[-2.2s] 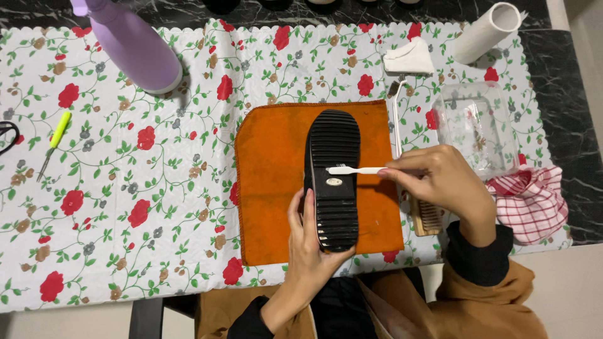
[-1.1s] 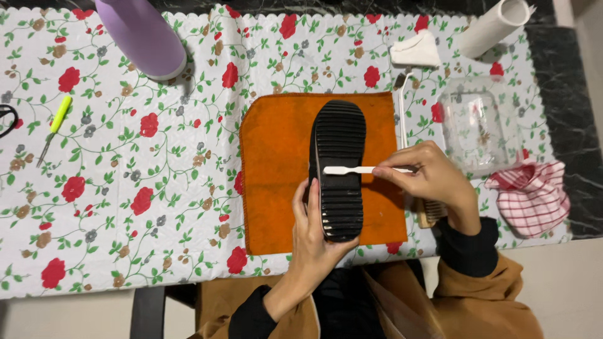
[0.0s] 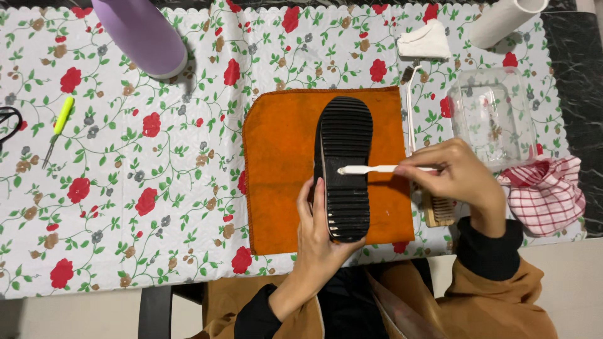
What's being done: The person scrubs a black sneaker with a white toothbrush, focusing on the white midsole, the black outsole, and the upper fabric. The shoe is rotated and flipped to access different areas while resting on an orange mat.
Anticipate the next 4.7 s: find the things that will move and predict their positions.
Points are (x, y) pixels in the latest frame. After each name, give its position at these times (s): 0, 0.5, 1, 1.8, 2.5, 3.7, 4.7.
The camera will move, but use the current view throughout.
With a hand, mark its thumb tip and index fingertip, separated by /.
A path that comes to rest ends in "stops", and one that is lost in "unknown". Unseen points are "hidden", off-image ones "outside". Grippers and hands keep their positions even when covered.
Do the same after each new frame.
black sneaker: (344, 169) (344, 169) (342, 169) (343, 170) (343, 169) (329, 169) (307, 165)
white toothbrush: (383, 169) (391, 169) (381, 170) (364, 162) (359, 158) (503, 117) (412, 150)
left hand: (366, 232)/(318, 179) (365, 233)/(318, 180) (363, 233)/(316, 179) (363, 233)/(317, 180) (364, 231)/(317, 178) (307, 213)/(303, 200) (325, 217)/(284, 180)
right hand: (397, 173)/(396, 171) (403, 175)/(399, 171) (392, 176)/(389, 173) (375, 168)/(372, 165) (369, 163)/(371, 162) (510, 120)/(507, 130) (433, 162)/(420, 185)

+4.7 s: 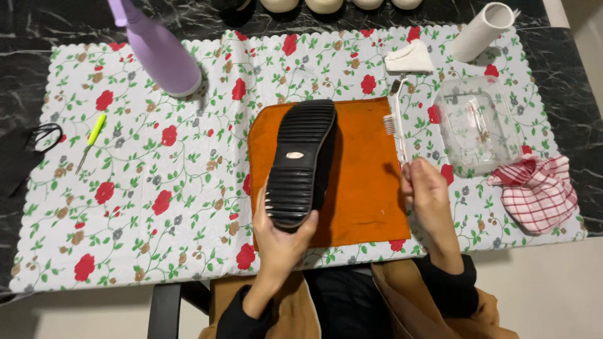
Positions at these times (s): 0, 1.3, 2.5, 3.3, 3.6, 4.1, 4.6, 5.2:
black sneaker: (301, 164) (329, 174) (314, 167) (311, 170) (309, 171) stops
white toothbrush: (398, 151) (394, 156) (357, 220) (345, 209) (336, 218) (343, 189) (331, 205) (320, 217)
left hand: (318, 211)/(280, 178) (351, 246)/(337, 199) (308, 218)/(308, 204) (304, 217)/(307, 213) (298, 218)/(301, 215) (296, 218)/(299, 214) (284, 213)/(296, 211) (283, 213)/(296, 210)
right hand: (417, 160)/(407, 183) (399, 169)/(397, 190) (363, 215)/(368, 218) (346, 203)/(359, 197) (334, 211)/(350, 205) (343, 178)/(354, 173) (328, 197)/(341, 190) (316, 213)/(328, 206)

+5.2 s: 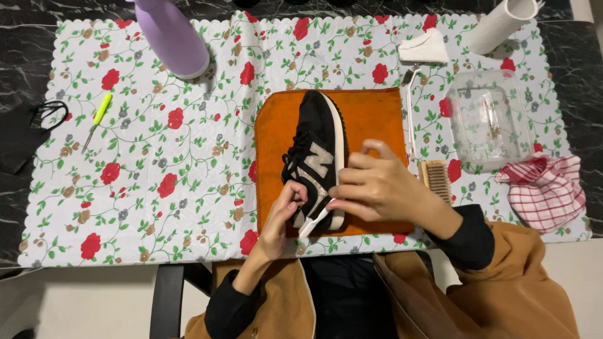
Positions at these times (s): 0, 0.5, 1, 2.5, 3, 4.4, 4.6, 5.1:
black sneaker: (317, 161) (318, 161) (317, 160) (322, 161) (322, 161) (334, 163) stops
white toothbrush: (330, 207) (350, 199) (356, 189) (347, 170) (359, 157) (516, 105) (506, 105) (436, 124)
left hand: (292, 202)/(304, 199) (297, 203)/(308, 200) (294, 204)/(305, 201) (301, 204)/(313, 202) (324, 217)/(312, 201) (324, 213)/(315, 206) (324, 216)/(318, 208) (338, 216)/(317, 190)
right hand: (326, 203)/(338, 196) (354, 191)/(364, 188) (360, 181)/(370, 179) (350, 159)/(361, 159) (361, 148)/(367, 148) (529, 110)/(527, 114) (516, 109)/(514, 115) (458, 125)/(445, 131)

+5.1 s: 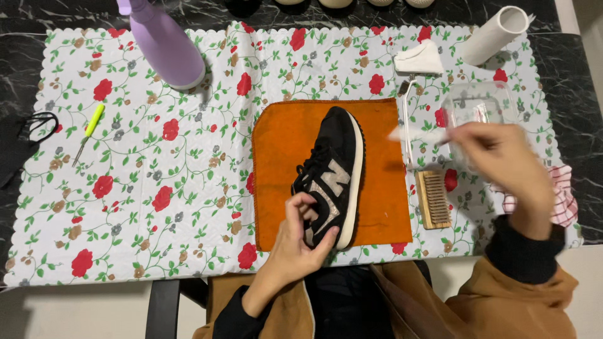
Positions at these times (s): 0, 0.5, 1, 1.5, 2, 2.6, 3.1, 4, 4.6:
white toothbrush: (431, 136) (363, 170) (367, 159) (358, 184) (360, 159) (351, 163) (350, 153) (343, 153) (341, 160)
left hand: (335, 229)/(314, 202) (343, 238)/(310, 196) (339, 237)/(307, 195) (339, 237)/(305, 194) (341, 238)/(307, 195) (343, 239)/(308, 194) (345, 238)/(310, 191) (349, 240)/(312, 187) (348, 240)/(310, 184)
right hand: (452, 137)/(440, 143) (369, 166)/(368, 161) (374, 152)/(371, 145) (361, 184)/(362, 177) (366, 153)/(365, 145) (355, 156)/(355, 154) (353, 148)/(354, 144) (347, 151)/(347, 144) (345, 156)/(343, 154)

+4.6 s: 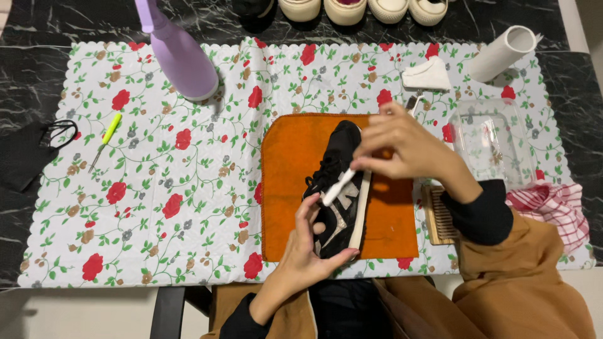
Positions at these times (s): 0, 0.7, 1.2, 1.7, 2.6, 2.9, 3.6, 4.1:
white toothbrush: (351, 172) (361, 170) (351, 176) (436, 126) (486, 122) (367, 193) (356, 152) (350, 148)
left hand: (356, 252)/(319, 195) (356, 251)/(319, 194) (357, 252)/(320, 195) (352, 245)/(316, 195) (347, 247)/(316, 198) (343, 248)/(313, 194) (344, 244)/(303, 183) (343, 245)/(305, 185)
right hand: (355, 168)/(352, 166) (363, 168)/(368, 164) (355, 172)/(357, 167) (448, 119)/(447, 125) (499, 124)/(496, 141) (369, 192)/(372, 187) (356, 148)/(364, 146) (352, 143)/(361, 143)

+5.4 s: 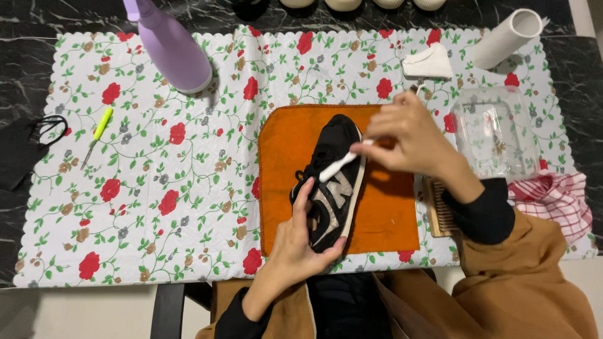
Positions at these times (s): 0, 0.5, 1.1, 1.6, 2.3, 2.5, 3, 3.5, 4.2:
white toothbrush: (353, 154) (359, 148) (381, 140) (518, 116) (472, 133) (413, 164) (372, 151) (373, 157) (376, 152)
left hand: (343, 239)/(308, 180) (344, 238)/(309, 180) (342, 238)/(313, 181) (323, 237)/(343, 193) (359, 221)/(339, 180) (337, 204)/(338, 181) (313, 193)/(306, 174) (313, 195)/(308, 178) (301, 197)/(295, 181)
right hand: (353, 153)/(360, 149) (360, 146)/(370, 146) (382, 140)/(390, 139) (527, 110)/(535, 119) (487, 133)/(476, 136) (420, 164)/(423, 162) (373, 145)/(388, 140) (372, 155)/(386, 150) (376, 145)/(391, 140)

